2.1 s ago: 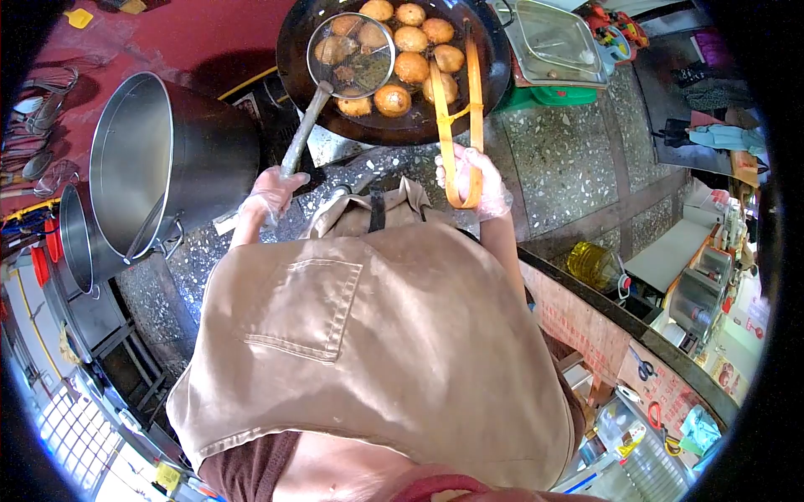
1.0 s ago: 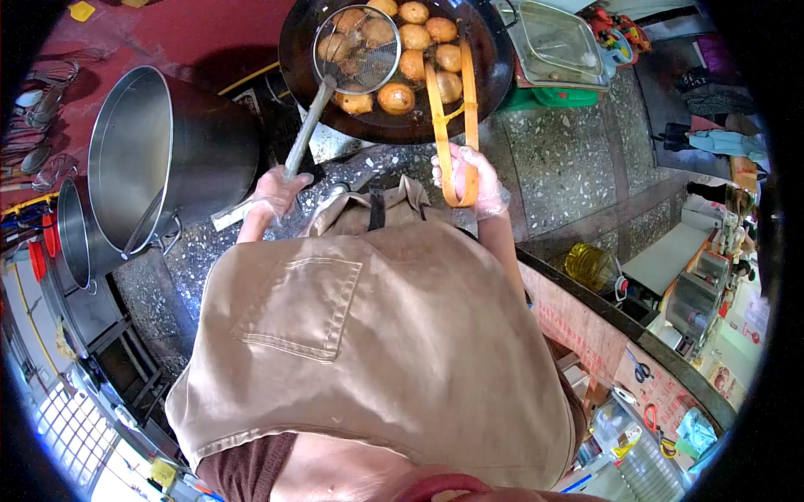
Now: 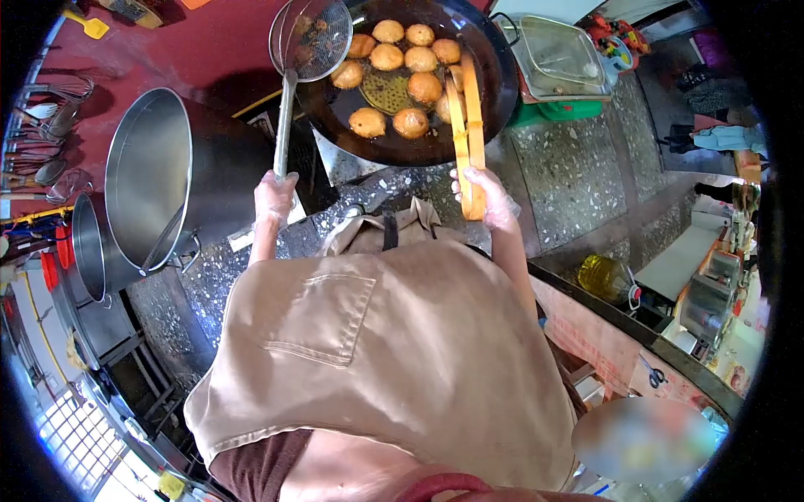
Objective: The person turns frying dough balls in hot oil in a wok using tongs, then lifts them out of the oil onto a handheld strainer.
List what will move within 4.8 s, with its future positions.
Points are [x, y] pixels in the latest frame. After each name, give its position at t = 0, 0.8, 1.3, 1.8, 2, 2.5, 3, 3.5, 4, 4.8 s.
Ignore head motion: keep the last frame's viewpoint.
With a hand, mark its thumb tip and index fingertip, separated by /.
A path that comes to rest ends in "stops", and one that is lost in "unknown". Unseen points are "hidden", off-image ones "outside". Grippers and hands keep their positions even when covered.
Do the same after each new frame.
wooden tongs: [467, 132] [383, 123] [366, 118] [354, 116] [347, 112] [332, 111] [427, 81] [398, 112] [379, 113] [413, 110]
fried dough ball: [348, 74] [348, 74] [348, 74] [348, 74] [348, 74] [341, 75] [352, 73] [352, 73] [349, 70] [373, 77]
left hand: [297, 174]/[284, 183] [282, 149]/[272, 156] [278, 150]/[267, 153] [277, 150]/[267, 153] [275, 146]/[266, 148] [275, 144]/[266, 149] [281, 143]/[270, 152] [280, 139]/[278, 159] [282, 139]/[278, 156] [290, 134]/[287, 155]
right hand: [468, 168]/[456, 163] [383, 152]/[406, 146] [361, 142]/[384, 139] [361, 148]/[391, 131] [355, 148]/[388, 129] [339, 151]/[367, 142] [417, 116]/[440, 122] [414, 153]/[441, 128] [384, 141]/[397, 140] [427, 120]/[412, 129]

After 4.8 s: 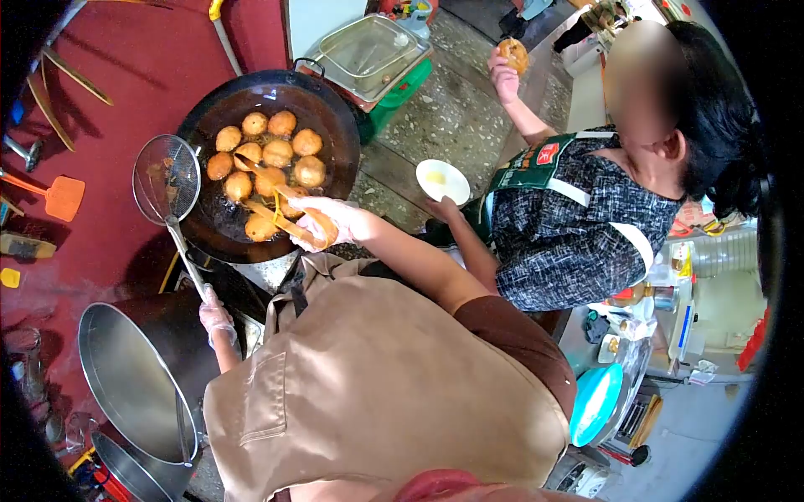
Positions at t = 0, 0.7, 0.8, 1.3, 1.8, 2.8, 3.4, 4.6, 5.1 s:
wooden tongs: [279, 205] [278, 180] [280, 174] [285, 186] [276, 184] [283, 184] [256, 162] [273, 150] [284, 158]
fried dough ball: [278, 153] [278, 153] [278, 153] [278, 153] [277, 157] [255, 161] [231, 195] stops
right hand: [293, 205]/[289, 218] [290, 209]/[293, 210] [292, 208]/[297, 207] [311, 216]/[326, 166] [301, 206]/[304, 161] [294, 170]/[291, 184] [278, 180]/[287, 137] [290, 173]/[307, 132] [313, 172]/[312, 128]

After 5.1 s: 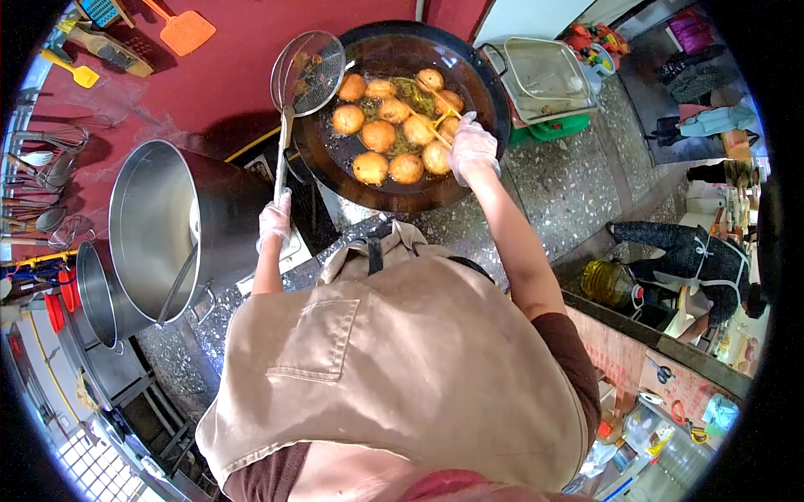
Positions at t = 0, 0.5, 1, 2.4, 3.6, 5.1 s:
wooden tongs: [437, 122] [434, 126] [431, 124] [421, 119] [427, 130] [447, 107]
fried dough ball: [430, 80] [430, 80] [430, 80] [430, 80] [411, 83] [407, 80]
fried dough ball: [448, 103] [448, 103] [448, 103] [448, 103] [448, 103] [424, 103]
right hand: [455, 150]/[476, 113] [455, 153]/[474, 118] [448, 154]/[474, 117] [431, 117]/[426, 124] [434, 138]/[429, 143] [452, 137]/[476, 128]

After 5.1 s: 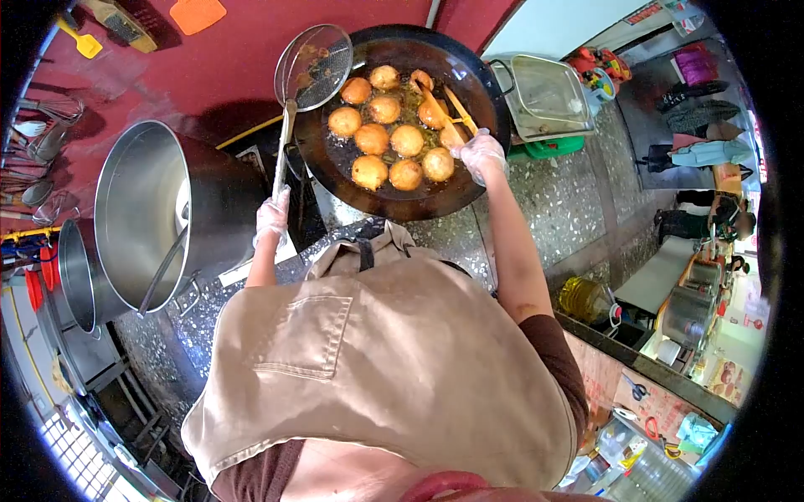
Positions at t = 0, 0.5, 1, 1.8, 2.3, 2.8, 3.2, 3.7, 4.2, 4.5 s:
wooden tongs: [452, 119] [463, 122] [468, 128] [468, 127] [483, 130] [488, 167] [491, 173] [487, 176] [384, 157] [379, 150]
right hand: [454, 149]/[478, 142] [464, 151]/[499, 137] [468, 158]/[499, 147] [466, 159]/[505, 143] [475, 176]/[491, 171] [473, 207]/[474, 203] [474, 208]/[473, 206] [472, 211]/[473, 207] [404, 191]/[423, 168] [401, 179]/[414, 164]

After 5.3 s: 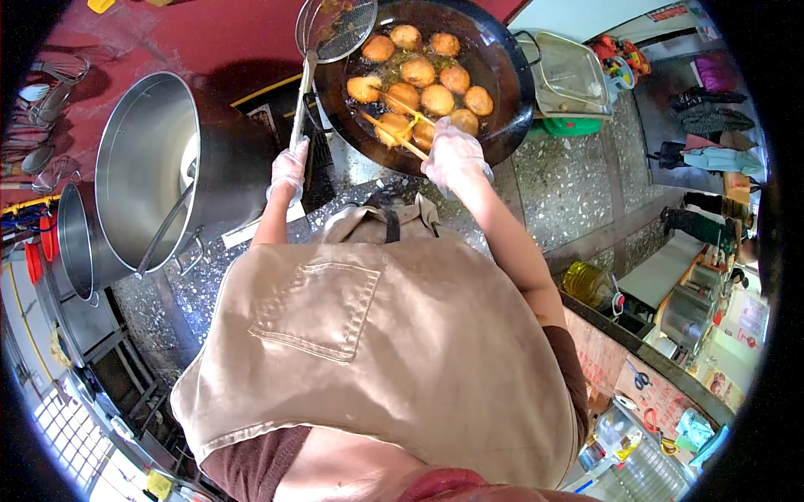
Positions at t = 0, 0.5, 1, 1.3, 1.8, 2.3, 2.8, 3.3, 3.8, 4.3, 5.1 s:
wooden tongs: [402, 127] [411, 115] [445, 94] [471, 92] [529, 130] [524, 136] [494, 150] [473, 133] [485, 127] [469, 123] [520, 146]
fried dough ball: [364, 88] [374, 81] [427, 70] stops
fried dough ball: [437, 99] [437, 99] [437, 99] [437, 99] [437, 99] [437, 99] [437, 99] [437, 99] [463, 90] [453, 84] [439, 97]
right hand: [433, 159]/[448, 127] [437, 147]/[458, 112] [457, 131]/[486, 107] [474, 132]/[507, 119] [520, 168]/[537, 164] [511, 175]/[529, 174] [506, 193]/[539, 165] [485, 168]/[513, 141] [491, 147]/[492, 159] [478, 163]/[510, 131] [515, 182]/[512, 175]

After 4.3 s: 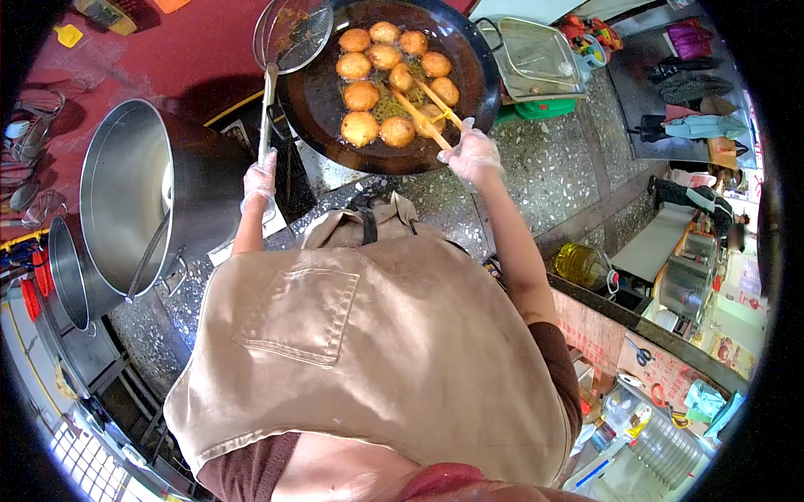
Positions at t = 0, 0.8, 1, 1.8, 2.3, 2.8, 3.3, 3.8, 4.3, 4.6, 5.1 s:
wooden tongs: [432, 115] [486, 132] [470, 138] [459, 138] [458, 135] [458, 131] [449, 123] [453, 117] [445, 90] [439, 73] [437, 72]
fried dough ball: [402, 77] [386, 92] stops
right hand: [446, 154]/[476, 118] [484, 169]/[482, 163] [467, 180]/[459, 169] [451, 173]/[447, 174] [449, 170]/[447, 170] [447, 167]/[446, 168] [439, 158]/[439, 157] [440, 151]/[442, 154] [448, 123]/[487, 97] [447, 102]/[479, 74] [439, 97]/[475, 74]

